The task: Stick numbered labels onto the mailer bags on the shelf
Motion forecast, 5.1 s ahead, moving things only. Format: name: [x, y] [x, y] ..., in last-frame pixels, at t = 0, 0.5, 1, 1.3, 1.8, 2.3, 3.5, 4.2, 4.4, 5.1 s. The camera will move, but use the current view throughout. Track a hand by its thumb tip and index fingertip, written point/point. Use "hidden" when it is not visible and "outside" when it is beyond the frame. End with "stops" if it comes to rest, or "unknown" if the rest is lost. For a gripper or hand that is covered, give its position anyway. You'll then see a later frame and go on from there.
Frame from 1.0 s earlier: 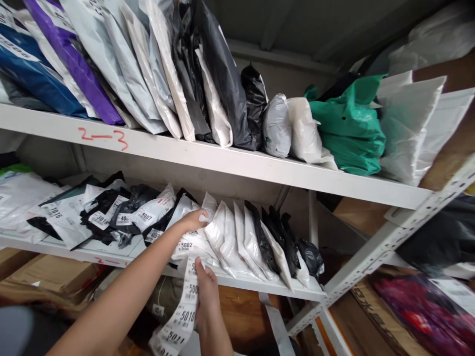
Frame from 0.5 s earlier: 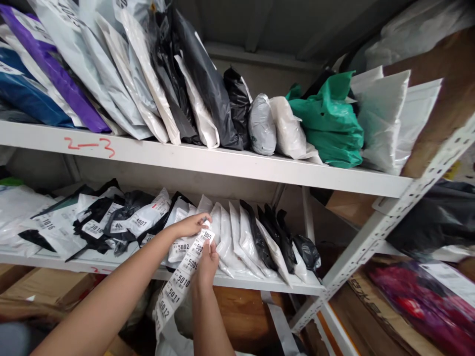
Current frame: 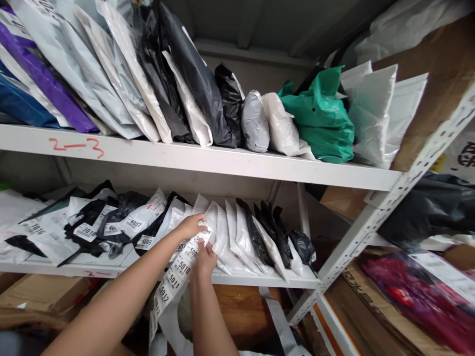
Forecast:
strip of numbered labels: [177, 277] [201, 301] [213, 290] [212, 301] [212, 312] [231, 325] [232, 302] [229, 279] [231, 286] [230, 283]
label numbered 5010: [182, 266] [199, 311] [215, 283] hidden hidden hidden [236, 271] [239, 245] [242, 249] [242, 250]
label numbered 5011: [171, 280] [191, 288] [212, 297] [213, 297] hidden hidden [235, 291] [236, 257] [238, 263] [239, 264]
label numbered 5012: [163, 295] [185, 303] [209, 311] [208, 315] [211, 318] hidden hidden [233, 270] [234, 270] [238, 267]
label numbered 5015: hidden hidden hidden hidden hidden hidden hidden [224, 297] [230, 307] [223, 297]
left hand: [206, 228]/[204, 225] [208, 231]/[207, 216] [223, 233]/[218, 228] [223, 246]/[223, 243] [220, 242]/[224, 244] [221, 239]/[224, 235] [236, 245]/[232, 239] [243, 239]/[240, 238] stops
right hand: [204, 235]/[200, 239] [211, 272]/[212, 284] [228, 253]/[225, 254] [228, 249]/[224, 253] [226, 257]/[217, 261] [234, 282]/[228, 281] [248, 276]/[240, 281] [246, 251]/[239, 259] [247, 252]/[238, 259] [249, 250]/[241, 263]

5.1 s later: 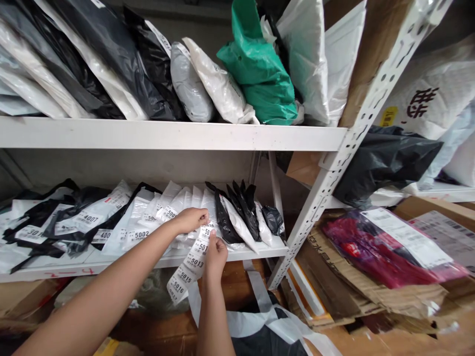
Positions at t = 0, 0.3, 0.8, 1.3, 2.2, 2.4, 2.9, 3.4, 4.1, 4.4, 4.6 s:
strip of numbered labels: [193, 263] [196, 265] [204, 269] [209, 283] [222, 286] [225, 287] [246, 287] [247, 282] [237, 277] [254, 282] [262, 284]
label numbered 5011: [202, 244] [208, 232] [205, 236] [210, 252] [226, 232] [227, 236] [228, 236] [232, 237] stops
label numbered 5012: [201, 247] [203, 245] [205, 253] [214, 283] hidden hidden [245, 261] [264, 244] [253, 233] [248, 231] hidden
label numbered 5014: hidden hidden hidden hidden [225, 275] hidden hidden hidden hidden hidden [255, 252]
label numbered 5015: [183, 277] [191, 279] hidden hidden [221, 292] [227, 289] [237, 287] [248, 284] [255, 277] [258, 273] [259, 272]
label numbered 5016: [177, 289] [187, 290] hidden hidden [219, 310] [227, 308] [237, 304] [249, 300] [258, 293] [262, 290] [264, 288]
label numbered 5017: hidden hidden hidden hidden [216, 328] [221, 326] [234, 321] [248, 316] [259, 309] [264, 306] [266, 304]
black mailer bag: [223, 217] [223, 217] [223, 217] [223, 217] [223, 217] [223, 217] [228, 214] [240, 214] [252, 225] stops
white mailer bag: [239, 223] [239, 223] [239, 223] [239, 223] [239, 223] [239, 223] [239, 223] [241, 217] [250, 230] [248, 231] [247, 223]
left hand: [209, 221]/[205, 223] [208, 221]/[203, 223] [208, 221]/[204, 222] [204, 218]/[202, 204] [228, 228]/[222, 226] [227, 224]/[223, 224] [227, 228]/[221, 225] [234, 222]/[242, 231] [240, 221]/[238, 224] [239, 222]/[234, 215] [235, 214]/[238, 204]
right hand: [212, 230]/[206, 242] [208, 235]/[203, 239] [208, 238]/[204, 240] [212, 265]/[217, 270] [230, 231]/[226, 242] [231, 234]/[233, 248] [234, 260]/[235, 268] [250, 241]/[244, 234] [243, 231]/[242, 241] [251, 246]/[252, 253] [255, 239]/[257, 246]

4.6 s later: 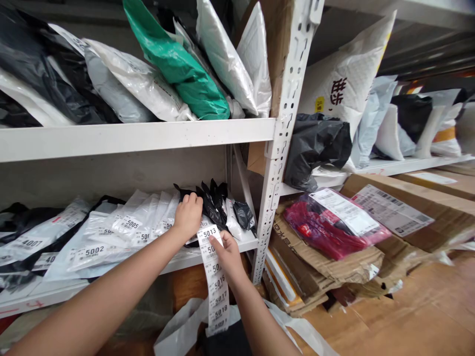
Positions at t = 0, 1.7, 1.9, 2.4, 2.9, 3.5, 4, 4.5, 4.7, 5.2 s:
strip of numbered labels: [216, 280] [193, 257] [198, 257] [215, 257] [245, 245] [225, 258] [218, 254] [207, 254] [208, 263] [229, 258]
label numbered 5014: [212, 249] hidden hidden [203, 238] [236, 217] [218, 223] [233, 213] [210, 213] [208, 213] hidden
label numbered 5015: [215, 268] [202, 230] [201, 229] [219, 230] [240, 232] [220, 238] [230, 226] [209, 224] [210, 225] [217, 236]
label numbered 5016: [218, 284] [199, 245] [200, 242] [214, 253] [246, 246] [223, 254] [227, 241] [210, 237] [213, 241] [224, 251]
label numbered 5017: [219, 300] [192, 260] [198, 258] hidden hidden [226, 270] [221, 255] [209, 252] [213, 250] [233, 266]
label numbered 5018: [219, 313] [186, 273] [194, 273] hidden hidden [230, 282] [214, 267] [206, 265] [209, 267] [216, 270]
white mailer bag: [206, 222] hidden hidden hidden [210, 231] stops
left hand: [198, 214]/[201, 204] [204, 212]/[203, 214] [203, 208]/[203, 210] [202, 207]/[202, 208] [201, 204]/[218, 194] [209, 225]/[210, 222] [218, 207]/[211, 218] [211, 212]/[209, 214] [211, 214]/[208, 212] [214, 213]/[224, 216]
right hand: [210, 236]/[216, 242] [207, 215]/[204, 219] [206, 218]/[205, 222] [204, 223]/[216, 234] [239, 218]/[245, 226] [223, 222]/[221, 221] [233, 215]/[230, 217] [212, 217]/[216, 228] [213, 223]/[217, 236] [220, 239]/[230, 239]

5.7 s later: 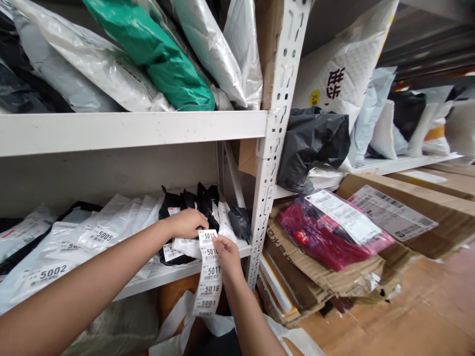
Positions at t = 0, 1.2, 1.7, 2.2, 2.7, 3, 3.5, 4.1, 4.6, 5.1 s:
strip of numbered labels: [209, 274] [213, 268] [234, 280] [225, 279] [207, 258] [203, 258] [198, 259] [211, 283] [234, 267] [223, 258]
label numbered 5016: [210, 252] hidden [215, 259] [215, 245] [209, 220] [207, 219] [206, 220] [212, 210] hidden hidden
label numbered 5017: [212, 271] hidden hidden [219, 265] [208, 233] [205, 232] [202, 230] [200, 247] [233, 240] [226, 229]
label numbered 5018: [209, 290] hidden hidden [229, 285] [207, 248] [204, 246] [200, 244] [206, 265] [234, 257] [226, 242]
left hand: [201, 229]/[205, 236] [210, 225]/[207, 226] [209, 226]/[205, 225] [202, 214]/[206, 211] [204, 211]/[208, 220] [208, 218]/[205, 219] [208, 214]/[205, 217] [209, 217]/[207, 217] [218, 222]/[230, 226] [229, 225]/[225, 226]
right hand: [212, 237]/[209, 240] [214, 234]/[211, 238] [217, 252]/[231, 266] [220, 250]/[220, 252] [214, 223]/[211, 225] [212, 223]/[209, 231] [210, 228]/[207, 237] [209, 243]/[223, 258] [236, 240]/[233, 239] [232, 230]/[229, 241]

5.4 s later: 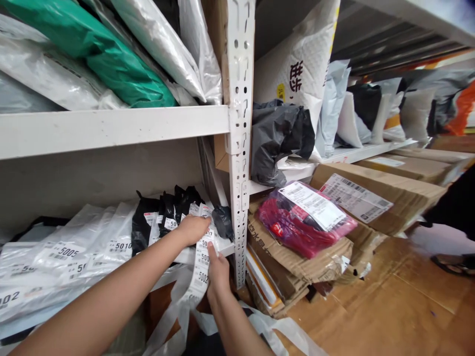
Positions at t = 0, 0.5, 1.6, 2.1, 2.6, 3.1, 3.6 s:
strip of numbered labels: [200, 270] [232, 262] [221, 251] [219, 253] [222, 253] [216, 254] [218, 257]
label numbered 5018: [203, 245] [232, 240] [224, 228] [222, 228] [220, 228] stops
left hand: [207, 228]/[207, 227] [214, 223]/[233, 217] [225, 227]/[222, 226] [225, 226]/[219, 225] unknown
right hand: [208, 243]/[204, 248] [239, 243]/[238, 251] [228, 230]/[223, 236] [224, 235]/[221, 242] [226, 244]/[224, 237] [221, 247]/[224, 230] [224, 249]/[227, 233]

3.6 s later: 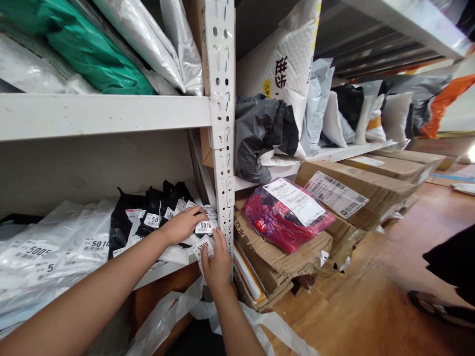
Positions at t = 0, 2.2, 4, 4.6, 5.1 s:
strip of numbered labels: [202, 253] outside outside outside outside
left hand: [196, 221]/[208, 222] outside/[245, 343] outside outside outside
right hand: [208, 245]/[213, 229] outside outside outside unknown

